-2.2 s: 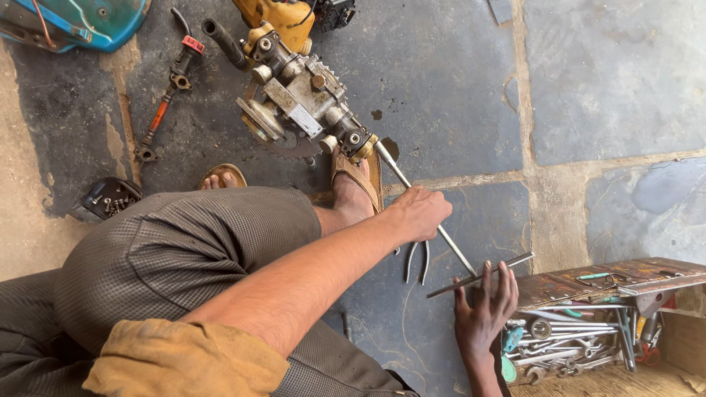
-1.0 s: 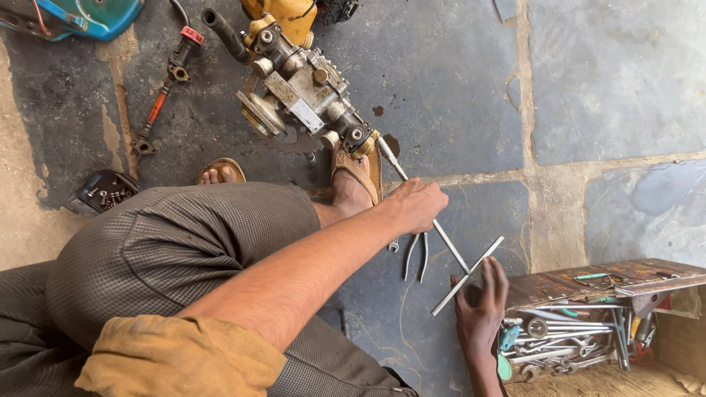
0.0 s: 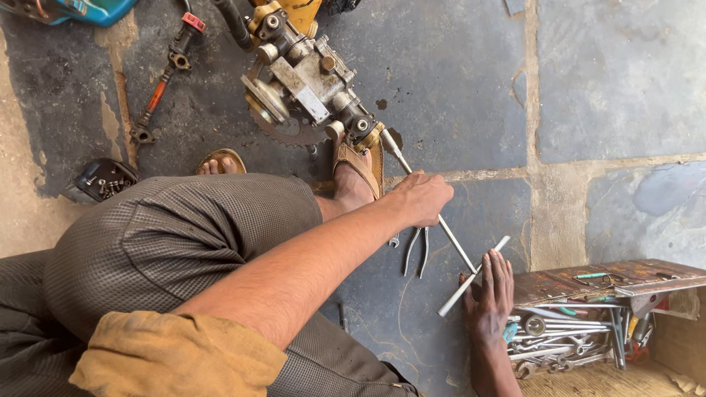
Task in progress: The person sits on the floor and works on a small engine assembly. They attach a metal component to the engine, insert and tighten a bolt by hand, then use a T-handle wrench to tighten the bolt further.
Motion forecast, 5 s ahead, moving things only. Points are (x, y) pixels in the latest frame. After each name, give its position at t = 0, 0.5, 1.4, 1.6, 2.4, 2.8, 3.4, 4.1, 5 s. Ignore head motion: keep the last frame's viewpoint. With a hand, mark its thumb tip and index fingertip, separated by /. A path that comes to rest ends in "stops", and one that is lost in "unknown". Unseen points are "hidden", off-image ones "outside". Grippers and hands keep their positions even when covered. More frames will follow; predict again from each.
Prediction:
T-handle socket wrench: (439, 217) (436, 216) (435, 213) (444, 209) (447, 204) (448, 200) (449, 199) (411, 183) (425, 172)
metal engine pump assembly: (311, 79) (311, 79) (310, 87) (312, 85) (307, 83) (308, 84) (306, 85) (322, 124) (328, 119)
left hand: (428, 209)/(430, 204) (426, 202)/(429, 191) (339, 119)/(319, 61) (340, 120)/(325, 58) (338, 113)/(321, 54) (342, 115)/(325, 55) (340, 117)/(316, 64) (397, 203)/(390, 165) (388, 168)/(372, 130)
right hand: (468, 275)/(488, 254) (458, 254)/(461, 257) (479, 242)/(481, 265) (504, 236)/(503, 248) (504, 274)/(516, 254) (481, 254)/(503, 232) (505, 234)/(505, 259) (475, 214)/(486, 231) (511, 232)/(510, 233)

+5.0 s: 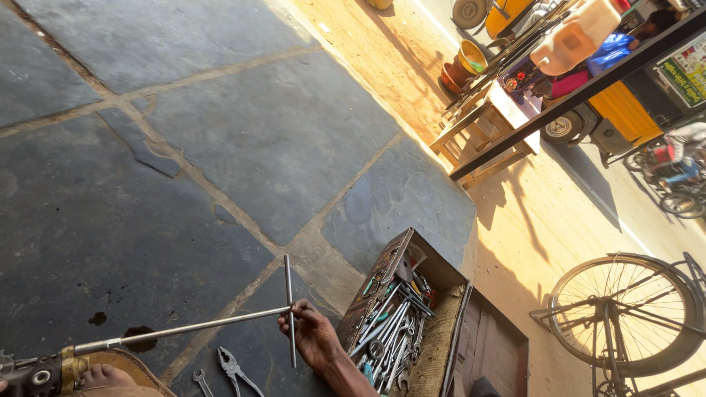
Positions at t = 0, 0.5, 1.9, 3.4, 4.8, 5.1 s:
T-handle socket wrench: (193, 328) (194, 330) (209, 326) (211, 359) (216, 360) (227, 358)
metal engine pump assembly: (31, 376) outside outside outside outside outside
left hand: (155, 355)/(107, 338) (66, 365)/outside (7, 380)/outside (7, 379)/outside (278, 371)/(284, 364) (272, 373)/(277, 362)
right hand: (295, 308)/(295, 308) (272, 323)/(270, 296) (265, 328)/(270, 331) (275, 357)/(275, 364) (290, 370)/(283, 334) (303, 347)/(309, 352)

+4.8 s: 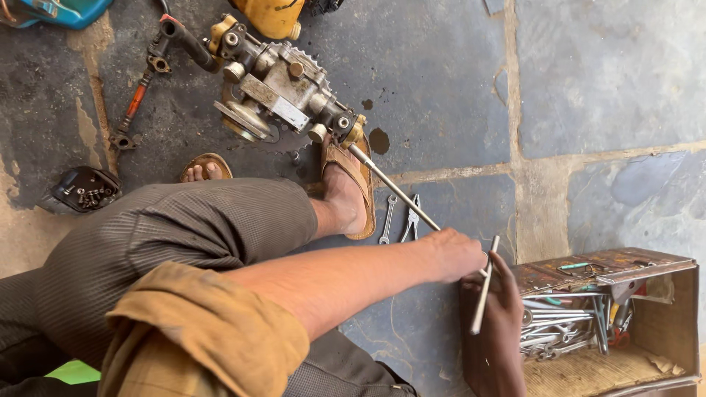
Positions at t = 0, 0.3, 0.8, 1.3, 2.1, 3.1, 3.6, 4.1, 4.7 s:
T-handle socket wrench: (424, 216) (426, 220) (425, 210) (423, 211) (415, 207) (407, 230) (405, 214) (394, 203) (414, 207)
left hand: (457, 270)/(464, 269) (451, 266)/(461, 262) (445, 252)/(454, 246) (441, 250)/(448, 248) (431, 244)/(437, 242) unknown
right hand: (482, 286)/(497, 251) (491, 273)/(490, 280) (479, 282)/(513, 253) (491, 263)/(486, 266) (494, 255)/(468, 274) (430, 260)/(439, 256) (463, 231)/(471, 240) (483, 251)/(483, 239) (468, 249)/(466, 245)

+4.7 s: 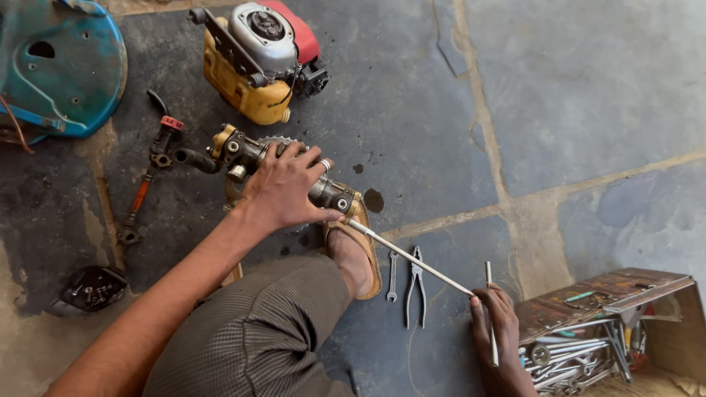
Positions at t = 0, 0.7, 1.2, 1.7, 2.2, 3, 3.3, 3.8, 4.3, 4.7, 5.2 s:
T-handle socket wrench: (418, 262) (418, 268) (428, 264) (420, 266) (421, 266) (420, 253) (425, 259) (417, 252) (417, 257) (424, 250) (424, 249)
metal engine pump assembly: (281, 174) (277, 178) (275, 177) (274, 175) (268, 175) (265, 178) (263, 175) (265, 175) stops
left hand: (338, 223)/(321, 167) (335, 222)/(318, 163) (335, 223)/(317, 162) (333, 221)/(313, 163) (330, 220)/(312, 158) (330, 218)/(304, 160) (332, 215)/(304, 165) (333, 215)/(307, 162) (333, 214)/(306, 167) (335, 213)/(308, 162) (337, 215)/(309, 159)
right hand: (478, 300)/(474, 295) (470, 285)/(500, 285) (505, 299)/(501, 280) (462, 298)/(468, 293) (480, 277)/(484, 294) (491, 270)/(491, 267) (489, 299)/(503, 276) (477, 273)/(476, 283) (478, 274)/(487, 299) (474, 264)/(482, 275) (484, 257)/(526, 261)

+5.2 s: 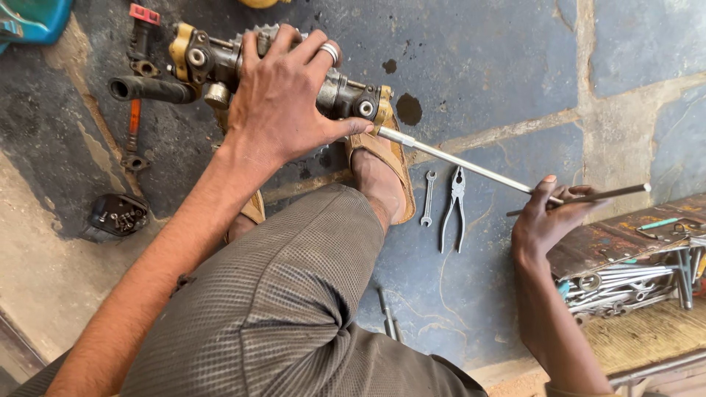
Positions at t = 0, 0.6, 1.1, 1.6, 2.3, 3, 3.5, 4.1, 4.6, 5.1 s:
T-handle socket wrench: (473, 168) (479, 159) (473, 162) (484, 164) (473, 171) (450, 186) (470, 172) (472, 165) (477, 154) (480, 148)
metal engine pump assembly: (279, 83) (280, 83) (281, 81) (282, 79) (277, 81) (266, 89) stops
left hand: (368, 135)/(328, 56) (369, 134)/(325, 63) (366, 134)/(328, 59) (366, 130)/(326, 54) (364, 131)/(321, 76) (349, 148)/(312, 82) (350, 152)/(314, 83) (352, 149)/(309, 84) stops
right hand: (553, 179)/(609, 183) (550, 166)/(585, 167) (555, 174)/(559, 172) (544, 205)/(561, 182) (558, 188)/(553, 210) (511, 226)/(506, 227) (535, 222)/(527, 227) (536, 213)/(531, 221) (551, 182)/(541, 202) (556, 172)/(553, 193)

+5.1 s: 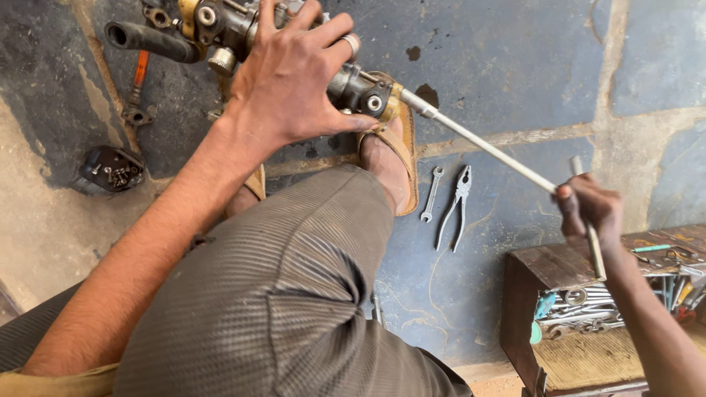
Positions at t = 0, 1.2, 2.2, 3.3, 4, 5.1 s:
T-handle socket wrench: (492, 150) (492, 143) (444, 212) (446, 201) (454, 172) (455, 160)
metal engine pump assembly: (289, 61) (291, 59) (292, 31) (259, 50) stops
left hand: (372, 130)/(337, 61) (369, 125)/(346, 36) outside (199, 3)/(182, 52) (463, 147)/(454, 123) (485, 201)/(492, 200)
right hand: (566, 184)/(558, 205) (564, 169)/(550, 197) (481, 265)/(474, 279) (490, 258)/(483, 277) (504, 220)/(496, 233) (563, 232)/(545, 251)

